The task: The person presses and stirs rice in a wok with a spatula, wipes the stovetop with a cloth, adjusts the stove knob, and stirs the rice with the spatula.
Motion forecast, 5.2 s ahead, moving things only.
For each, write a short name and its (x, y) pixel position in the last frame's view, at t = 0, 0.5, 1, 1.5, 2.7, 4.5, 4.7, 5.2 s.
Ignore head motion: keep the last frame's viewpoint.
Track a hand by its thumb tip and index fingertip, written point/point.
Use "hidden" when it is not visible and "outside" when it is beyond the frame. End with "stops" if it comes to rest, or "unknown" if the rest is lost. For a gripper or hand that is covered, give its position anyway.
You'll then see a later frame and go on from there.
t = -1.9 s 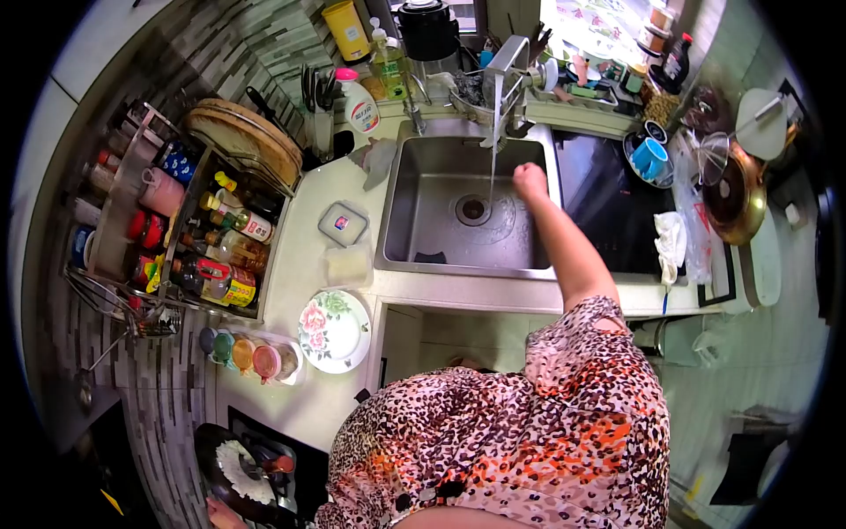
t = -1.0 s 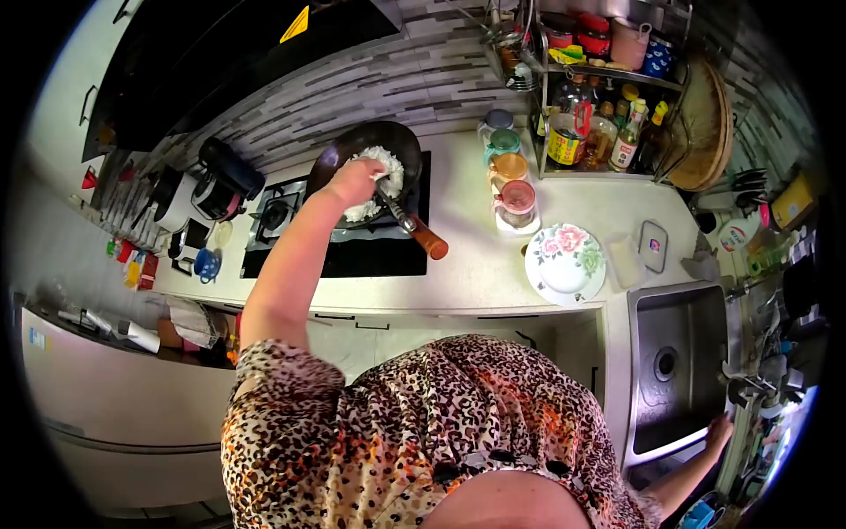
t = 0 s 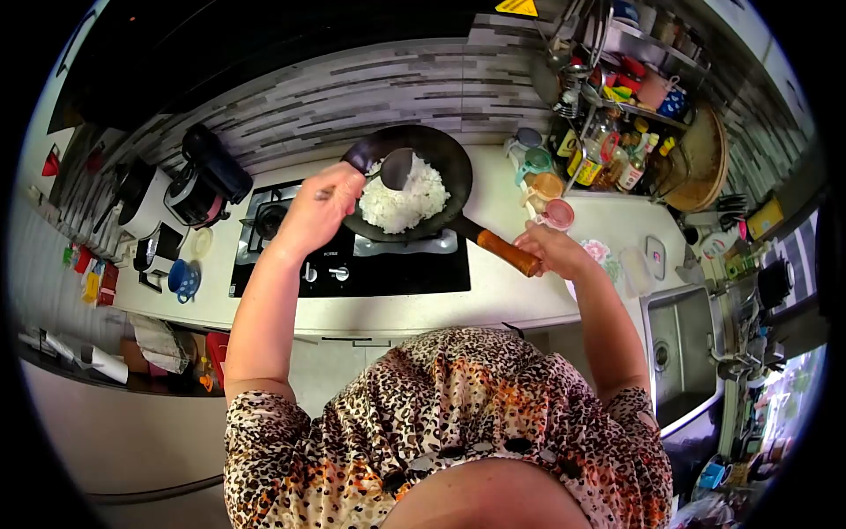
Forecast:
metal spatula: (378, 173) (389, 194) (367, 187) (369, 165) (345, 160) (338, 166) (348, 186) (334, 188)
black wok with wooden handle: (404, 184) (401, 179) (398, 181) (394, 177) (390, 172) (390, 167) stops
white rice: (403, 197) (401, 189) (398, 193) (395, 193) (396, 186) (393, 181) stops
left hand: (361, 177)/(360, 197) (408, 246)/(393, 247) (355, 145)/(350, 169) (335, 119)/(338, 135) (319, 118)/(326, 138) (309, 103)/(313, 124) (311, 143)/(316, 167) (290, 157)/(302, 179)
right hand: (528, 227)/(520, 247) (470, 273)/(479, 279) (490, 261)/(494, 264) (488, 259)/(493, 262) (487, 251)/(493, 257) stops

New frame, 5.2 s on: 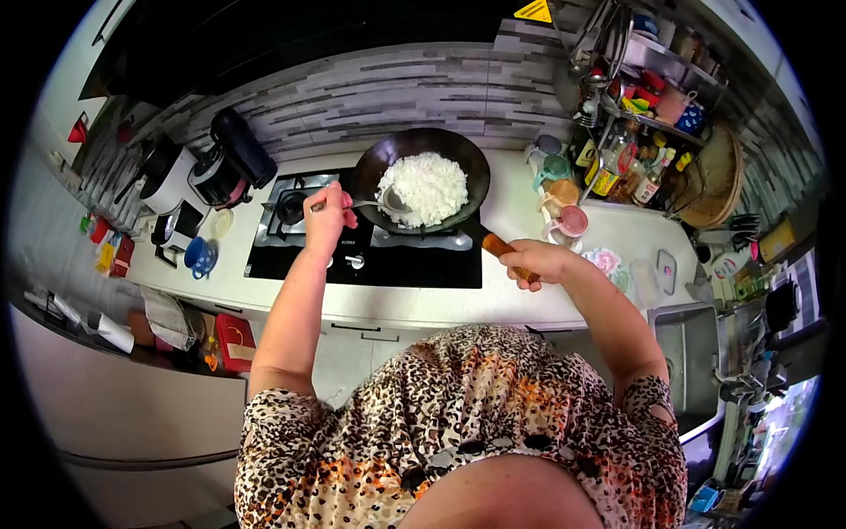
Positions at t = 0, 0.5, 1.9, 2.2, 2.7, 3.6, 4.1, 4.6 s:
metal spatula: (370, 204) (375, 174) (402, 160) (405, 150) (408, 146) (413, 176) (408, 164) (392, 164)
left hand: (332, 174)/(342, 193) (346, 136)/(354, 156) (379, 103)/(384, 124) (376, 109)/(386, 126) (373, 110)/(379, 124) (370, 132)/(378, 150) (368, 117)/(377, 135) (356, 113)/(365, 133)

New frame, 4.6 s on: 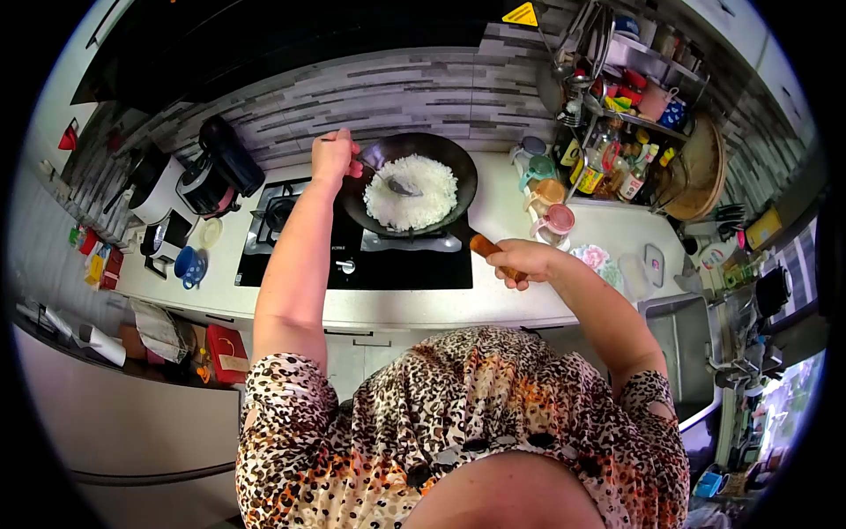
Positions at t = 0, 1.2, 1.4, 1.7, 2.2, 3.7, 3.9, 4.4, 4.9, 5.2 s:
metal spatula: (381, 175) (382, 177) (422, 184) (418, 193) stops
black wok with wooden handle: (410, 185) (413, 185) (418, 187) (421, 167) stops
white rice: (411, 193) (414, 192) (421, 174) stops
gray cloth: (689, 280) (689, 280) (689, 280) (689, 280) (689, 280) (536, 275) (493, 269) (501, 282) (381, 273) (338, 256)
left hand: (345, 127)/(354, 146) (392, 138)/(383, 159) (437, 207)/(432, 206) (418, 273)/(429, 262) (411, 305)/(397, 289) (367, 319)/(368, 314) (393, 296)/(393, 294) (504, 297)/(514, 273) (380, 279)/(385, 261) (339, 258)/(342, 247)
right hand: (489, 262)/(494, 266) (488, 258)/(495, 272) (507, 250)/(496, 273) (585, 293)/(573, 301) (676, 302)/(679, 300) (530, 297)/(532, 283) (493, 292)/(502, 270) (563, 266)/(563, 262) (568, 256)/(571, 249) (563, 256)/(568, 248)

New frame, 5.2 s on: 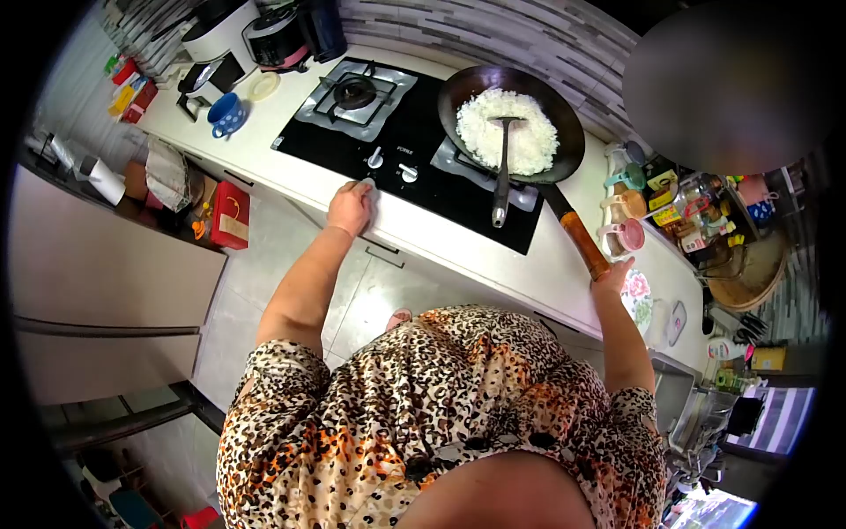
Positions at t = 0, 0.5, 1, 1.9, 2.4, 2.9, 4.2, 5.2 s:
gray cloth: (366, 196) (419, 204) (354, 159) (413, 134) (461, 192) (551, 256) (272, 100) (364, 207)
left hand: (368, 200)/(374, 186) (428, 210)/(434, 192) (353, 157)/(360, 137) (429, 140)/(424, 141) (471, 204)/(476, 195) (544, 277)/(558, 273) (279, 103)/(280, 90) (369, 209)/(365, 207)
right hand: (600, 275)/(606, 266) (588, 277)/(590, 260) (570, 307)/(577, 293) (559, 351)/(569, 343) (578, 341)/(591, 332) (589, 343)/(595, 338) (569, 376)/(576, 378) (661, 314)/(663, 311)

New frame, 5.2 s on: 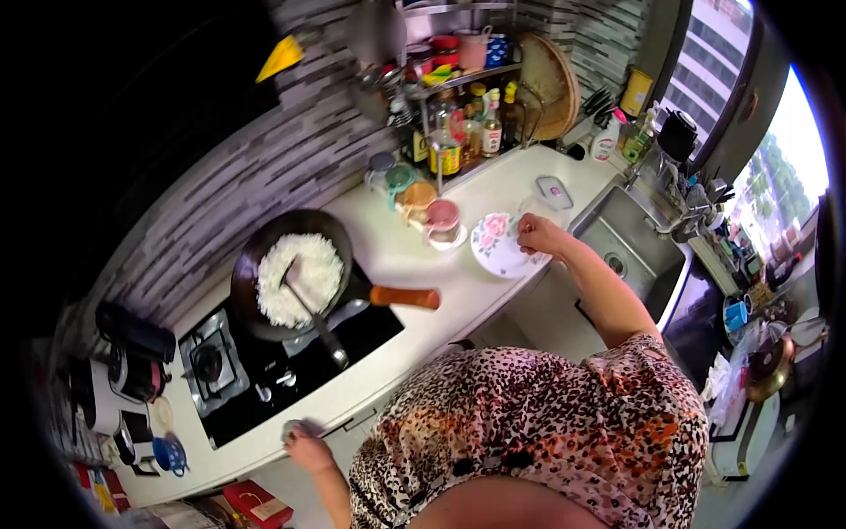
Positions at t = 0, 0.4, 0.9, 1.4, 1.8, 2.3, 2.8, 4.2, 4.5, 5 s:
metal spatula: (312, 315) (312, 315) (312, 315) (312, 315) (312, 315) (312, 315) (312, 315) (228, 289) (238, 303) (275, 263)
black wok with wooden handle: (293, 274) (293, 274) (293, 274) (293, 274) (293, 274) (293, 274) (293, 274) (289, 263) (292, 263) (297, 256)
white rice: (299, 279) (299, 279) (299, 279) (299, 279) (299, 279) (299, 279) (299, 279) (294, 267) (296, 266) (307, 253)
gray cloth: (299, 430) (409, 348) (417, 328) (404, 346) (404, 356) (410, 364) (428, 337) (432, 316) stops
left hand: (301, 428)/(300, 428) (405, 369)/(402, 360) (412, 356)/(410, 347) (411, 358)/(404, 346) (410, 357)/(404, 350) (422, 345)/(405, 342) (415, 353)/(411, 350) (211, 229)/(213, 256) (203, 289)/(214, 305) (286, 271)/(290, 282)
right hand: (520, 240)/(520, 234) (515, 159)/(518, 158) (471, 104)/(464, 96) (466, 107)/(463, 100) (462, 110)/(468, 102) (432, 152)/(435, 143) (477, 160)/(480, 156) (405, 292)/(409, 293) (409, 298)/(414, 295) (417, 291)/(418, 288)

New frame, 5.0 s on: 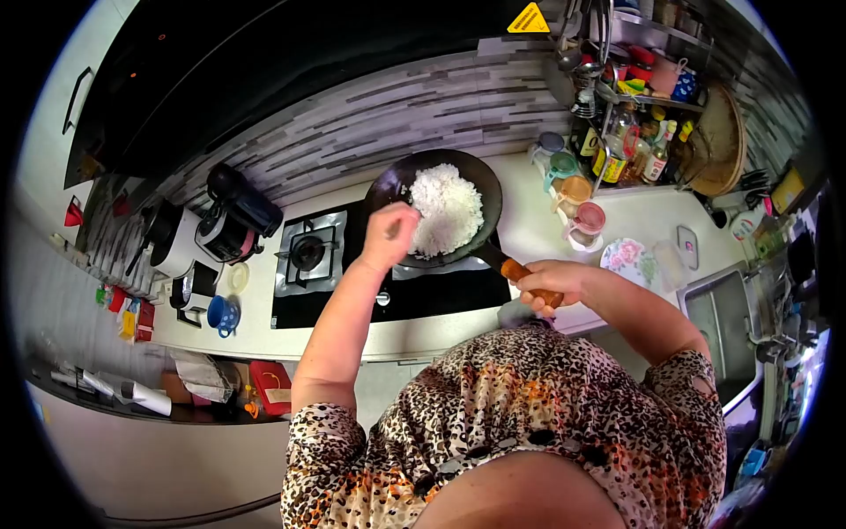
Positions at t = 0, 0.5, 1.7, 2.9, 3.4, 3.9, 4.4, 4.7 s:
metal spatula: (410, 205) (369, 220) (396, 219) (369, 233) (414, 230) (406, 215) (395, 255) (373, 227)
white rice: (444, 209) (441, 214) (435, 208) (427, 212) stops
left hand: (414, 217)/(413, 226) (362, 178)/(354, 202) (331, 233)/(342, 244) (340, 184)/(340, 202) (357, 240)/(368, 248) (360, 218)/(373, 231) (360, 254)/(372, 272) (341, 201)/(347, 219)
right hand: (518, 289)/(521, 287) (512, 287)/(516, 288) (511, 287)/(516, 291) (494, 293)/(500, 294) stops

